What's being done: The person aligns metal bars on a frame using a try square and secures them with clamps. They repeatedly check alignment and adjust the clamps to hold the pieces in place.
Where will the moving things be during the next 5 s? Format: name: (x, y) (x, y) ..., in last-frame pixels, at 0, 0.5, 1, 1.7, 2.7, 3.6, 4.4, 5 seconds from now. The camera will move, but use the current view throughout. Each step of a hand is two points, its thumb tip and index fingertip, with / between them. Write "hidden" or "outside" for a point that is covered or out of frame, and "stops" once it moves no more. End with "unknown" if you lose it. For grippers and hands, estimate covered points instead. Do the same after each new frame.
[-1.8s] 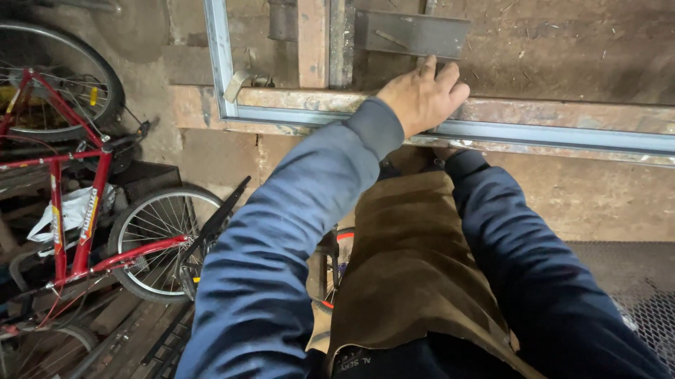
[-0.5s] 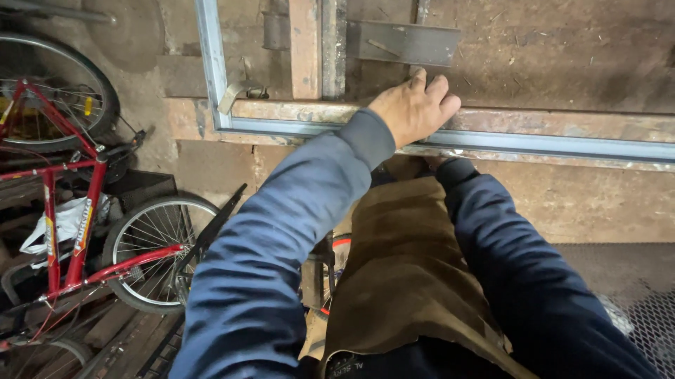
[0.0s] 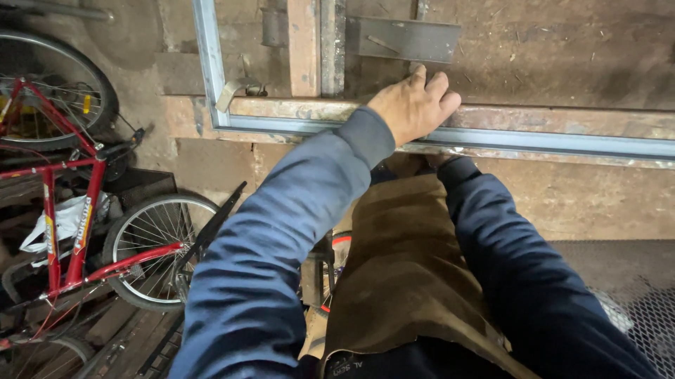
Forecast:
dark C-clamp: hidden hidden hidden hidden hidden (440, 81) (443, 79) (422, 98)
left hand: (439, 102)/(440, 96) (443, 100)/(442, 95) (442, 99)/(447, 92) (460, 101)/(447, 56) (458, 99)/(455, 61) (451, 98)/(432, 74) (452, 98)/(434, 75) (305, 126)/(292, 109)

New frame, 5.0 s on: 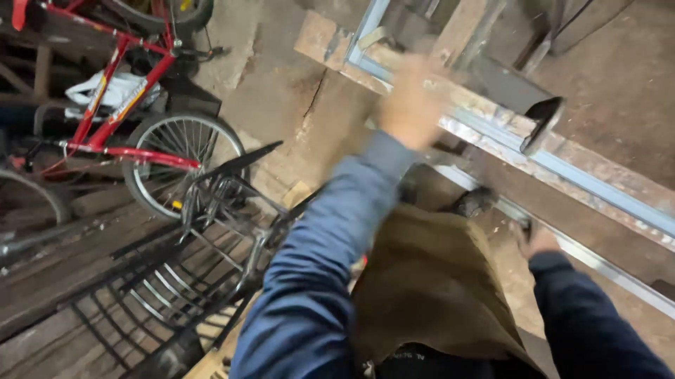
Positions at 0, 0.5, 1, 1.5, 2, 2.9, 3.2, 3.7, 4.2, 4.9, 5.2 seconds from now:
grey C-clamp: hidden (360, 192) (360, 192) (360, 192) (360, 192) (383, 203) (570, 314) outside hidden outside outside
left hand: (452, 87)/(449, 68) (347, 79)/(338, 55) (357, 92)/(338, 56) (358, 96)/(335, 57) (356, 98)/(335, 60) (387, 199)/(370, 183) (548, 307)/(529, 287) outside outside outside outside
right hand: (511, 225)/(526, 219) (497, 281)/(509, 277) (479, 290)/(490, 285) (476, 290)/(488, 285) (477, 288)/(489, 284) (488, 311)/(501, 310) (534, 356)/(547, 357) outside outside outside outside

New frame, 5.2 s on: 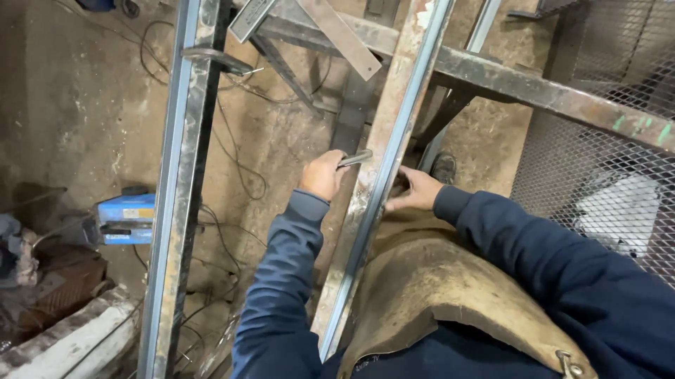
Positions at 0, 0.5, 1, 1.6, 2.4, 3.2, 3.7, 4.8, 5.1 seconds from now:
grey C-clamp: (353, 160) (378, 142) (386, 141) (389, 141) (386, 146) (388, 145) (387, 146) (393, 142) (394, 145)
left hand: (348, 167)/(343, 160) (367, 149)/(368, 140) (367, 144)/(377, 135) (375, 144)/(385, 136) (377, 141)/(377, 139) stops
right hand: (390, 204)/(388, 168) (403, 143)/(402, 133) (406, 133)/(396, 134) (422, 132)/(411, 138) (399, 147)/(396, 135) (402, 135)/(398, 126) (400, 137)/(394, 130) (406, 131)/(399, 123) (409, 128)/(401, 124)

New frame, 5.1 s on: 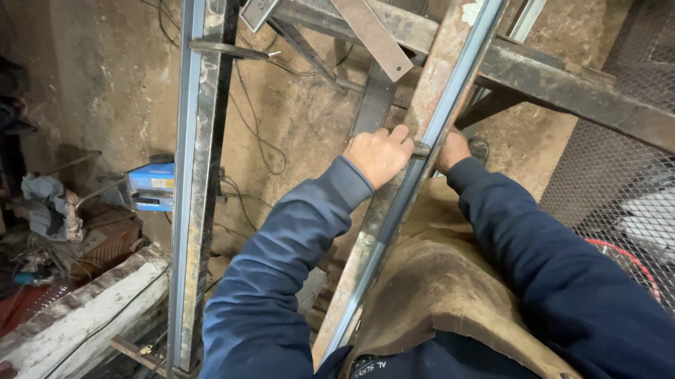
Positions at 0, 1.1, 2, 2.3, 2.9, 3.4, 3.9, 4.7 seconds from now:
grey C-clamp: (417, 149) (416, 148) (415, 151) (415, 155) (408, 155) (377, 149) (371, 142) (388, 138)
left hand: (402, 152)/(398, 152) (401, 150)/(397, 149) (399, 150)/(396, 149) (401, 154)/(398, 153) (391, 158)/(402, 137) (396, 143)/(364, 126) (389, 137)/(358, 121) (398, 144)/(367, 131)
right hand: (438, 123)/(428, 117) (425, 141)/(420, 128) (421, 125)/(414, 123) (416, 129)/(409, 127) (429, 135)/(430, 125) (419, 121)/(417, 129) (411, 112)/(411, 116) outside

